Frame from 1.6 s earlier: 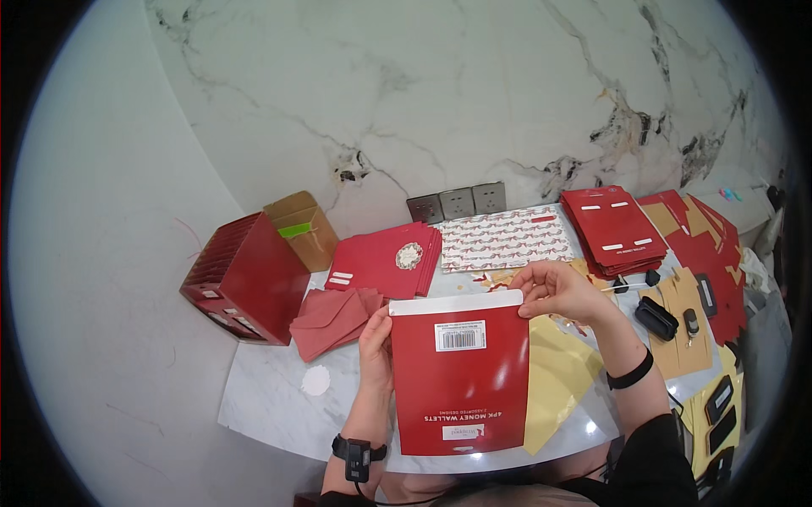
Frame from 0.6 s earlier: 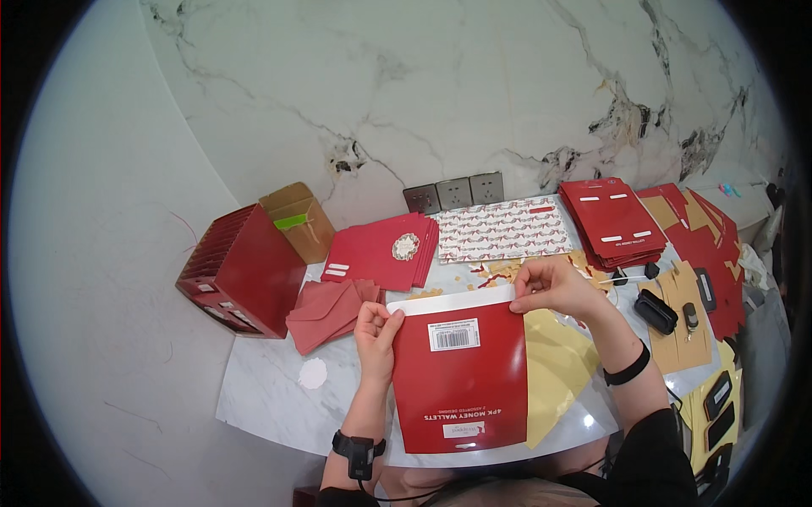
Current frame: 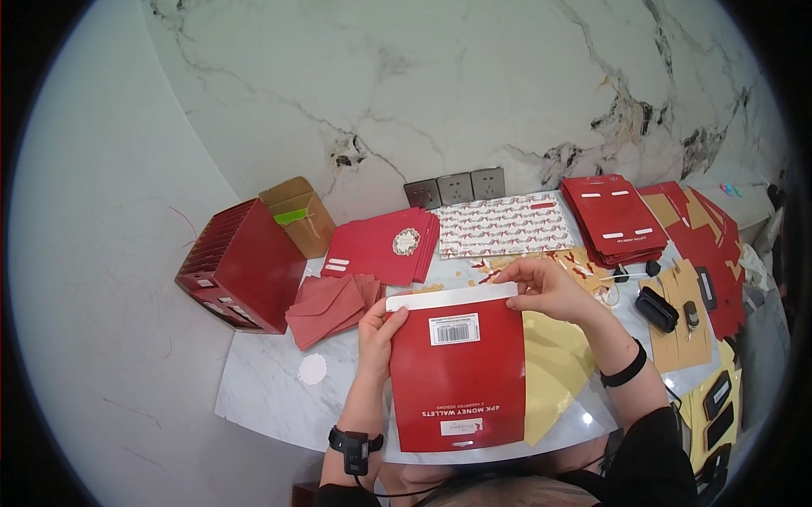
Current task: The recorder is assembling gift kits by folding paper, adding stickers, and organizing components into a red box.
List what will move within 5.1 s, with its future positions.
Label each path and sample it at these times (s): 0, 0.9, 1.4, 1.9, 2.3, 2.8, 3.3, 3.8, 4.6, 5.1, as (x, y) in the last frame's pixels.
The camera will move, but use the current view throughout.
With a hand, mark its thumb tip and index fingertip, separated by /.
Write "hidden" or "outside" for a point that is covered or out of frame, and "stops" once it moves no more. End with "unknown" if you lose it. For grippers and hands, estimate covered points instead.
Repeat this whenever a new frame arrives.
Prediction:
red money wallet packaging sleeve: (458, 371) (465, 389) (459, 388) (465, 399) (469, 401) (471, 405) (458, 399) (465, 390) (461, 399) (459, 401)
left hand: (404, 309)/(407, 295) (409, 318)/(412, 320) (425, 322)/(416, 304) (429, 334)/(427, 323) (441, 337)/(440, 328) (446, 342)/(445, 335) (426, 329)/(427, 325) (443, 337)/(437, 330) (469, 352)/(455, 332) (459, 344)/(455, 335)
right hand: (510, 303)/(501, 286) (521, 310)/(499, 305) (501, 325)/(491, 318) (495, 340)/(492, 338) (487, 336)/(481, 330) (481, 342)/(476, 338) (500, 327)/(497, 324) (497, 312)/(500, 313) (498, 326)/(498, 326) (493, 350)/(498, 335)

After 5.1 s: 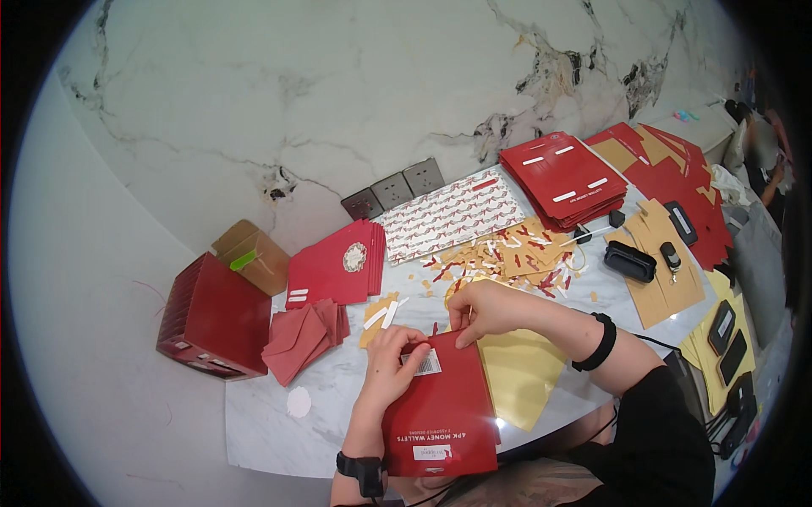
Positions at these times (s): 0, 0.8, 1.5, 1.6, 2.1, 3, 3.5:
red money wallet packaging sleeve: (440, 404) (493, 395) (498, 417) (497, 419) (500, 421) (483, 407) (484, 413)
left hand: (426, 349)/(420, 340) (420, 370)/(433, 348) (429, 362)/(445, 353) (429, 363)/(443, 354) (418, 386)/(431, 368) (438, 346)/(427, 341) (440, 354)/(427, 345)
right hand: (461, 347)/(462, 331) (485, 315)/(471, 315) (461, 367)/(462, 352) (454, 374)/(456, 359) (449, 380)/(452, 369) (452, 340)/(456, 340) (442, 343)/(449, 351)

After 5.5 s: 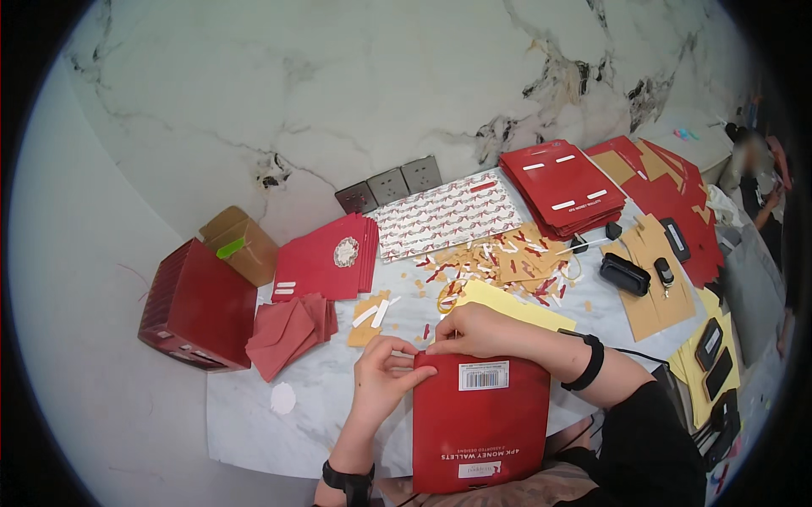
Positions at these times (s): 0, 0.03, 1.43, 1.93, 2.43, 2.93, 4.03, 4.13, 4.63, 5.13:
left hand: (428, 368)/(413, 356) (429, 368)/(414, 355) (429, 371)/(420, 352) (439, 375)/(433, 362) (438, 375)/(432, 364) (431, 378)/(423, 354) (423, 386)/(423, 370) (423, 388)/(423, 373) (424, 387)/(417, 377) (434, 390)/(435, 378)
right hand: (431, 354)/(445, 350) (432, 354)/(445, 350) (468, 340)/(452, 337) (434, 342)/(439, 354) (430, 360)/(435, 363) (438, 368)/(440, 366) (461, 367)/(458, 369) (461, 369)/(457, 372) (481, 371)/(469, 372) (492, 390)/(482, 376)

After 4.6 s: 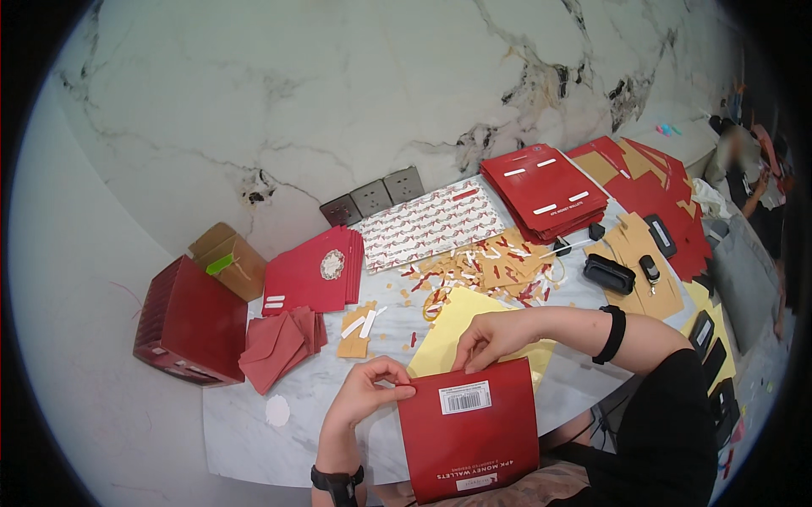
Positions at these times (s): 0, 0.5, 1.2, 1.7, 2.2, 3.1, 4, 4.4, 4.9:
red money wallet packaging sleeve: (469, 433) (469, 437) (472, 443) (449, 404) (424, 380) (453, 409) (434, 388) (435, 391) (444, 406)
left hand: (413, 393)/(407, 384) (423, 396)/(424, 384) (424, 408)/(431, 394) (382, 354)/(390, 348) (336, 338)/(340, 345) (403, 358)/(402, 352) (366, 342)/(370, 336) (368, 342)/(373, 339) (384, 349)/(391, 347)
right hand: (468, 376)/(457, 377) (480, 393)/(469, 380) (504, 392)/(495, 379) (490, 340)/(487, 327) (446, 301)/(450, 294) (461, 343)/(458, 335) (458, 303)/(458, 298) (459, 307)/(462, 302) (452, 341)/(443, 331)

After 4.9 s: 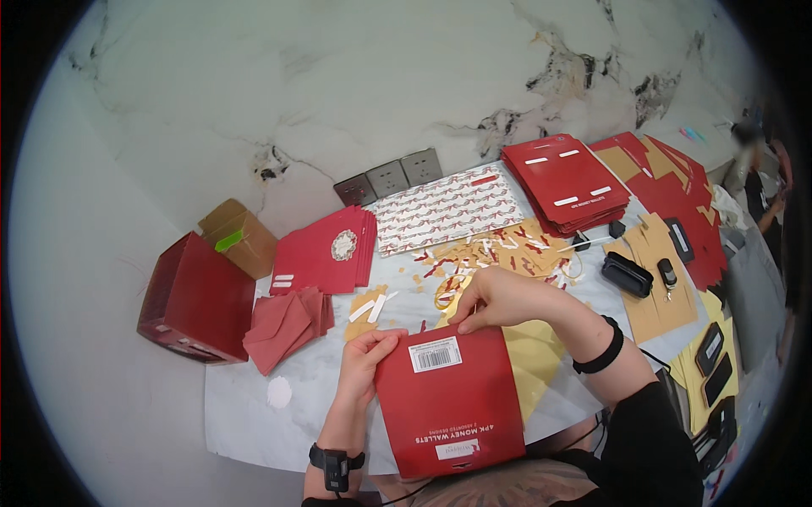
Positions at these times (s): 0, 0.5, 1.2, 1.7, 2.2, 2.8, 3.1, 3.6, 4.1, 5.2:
red money wallet packaging sleeve: (449, 401) (454, 419) (519, 394) (513, 377) (444, 394) (415, 423) (411, 438) (416, 439) (427, 422) (444, 410)
left hand: (391, 337)/(398, 336) (411, 364)/(416, 349) (421, 392)/(431, 376) (405, 357)/(411, 346) (393, 341)/(389, 327) (380, 365)/(379, 356) (376, 374)/(376, 368) (387, 374)/(387, 371) (395, 359)/(394, 355) (408, 354)/(407, 344)
right hand: (463, 334)/(454, 322) (454, 349)/(446, 343) (492, 329)/(484, 324) (504, 289)/(500, 284) (456, 319)/(455, 313) (530, 277)/(525, 272) (536, 286)/(539, 280) (541, 350)/(536, 344) (535, 349)/(535, 345) (525, 324)/(525, 317)

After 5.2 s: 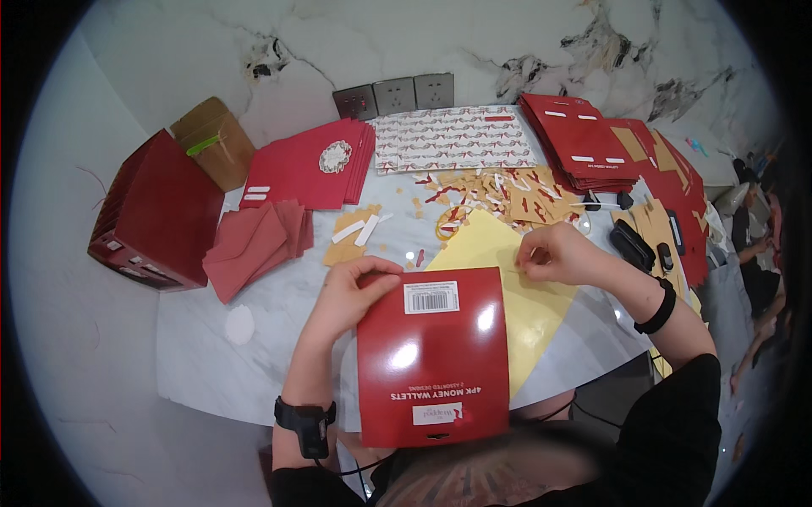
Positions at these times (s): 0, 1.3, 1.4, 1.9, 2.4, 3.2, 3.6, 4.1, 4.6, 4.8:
red money wallet packaging sleeve: (434, 357) (436, 378) (435, 380) (433, 381) (431, 380) (426, 381) (423, 385) (426, 337) (466, 262) (443, 260)
left hand: (399, 287)/(398, 275) (425, 314)/(422, 303) (424, 313)/(421, 302) (424, 310)/(421, 302) (425, 306)/(422, 300) (423, 305)/(418, 299) (419, 307)/(415, 300) (361, 259)/(362, 246) (316, 235)/(367, 206) (353, 245)/(354, 211)
right hand: (528, 272)/(529, 265) (474, 312)/(472, 306) (473, 315)/(471, 308) (473, 322)/(468, 311) (479, 328)/(473, 315) (459, 318)/(443, 305) (461, 316)/(441, 311) (484, 279)/(483, 278) (481, 361)/(447, 341) (442, 347)/(425, 323)

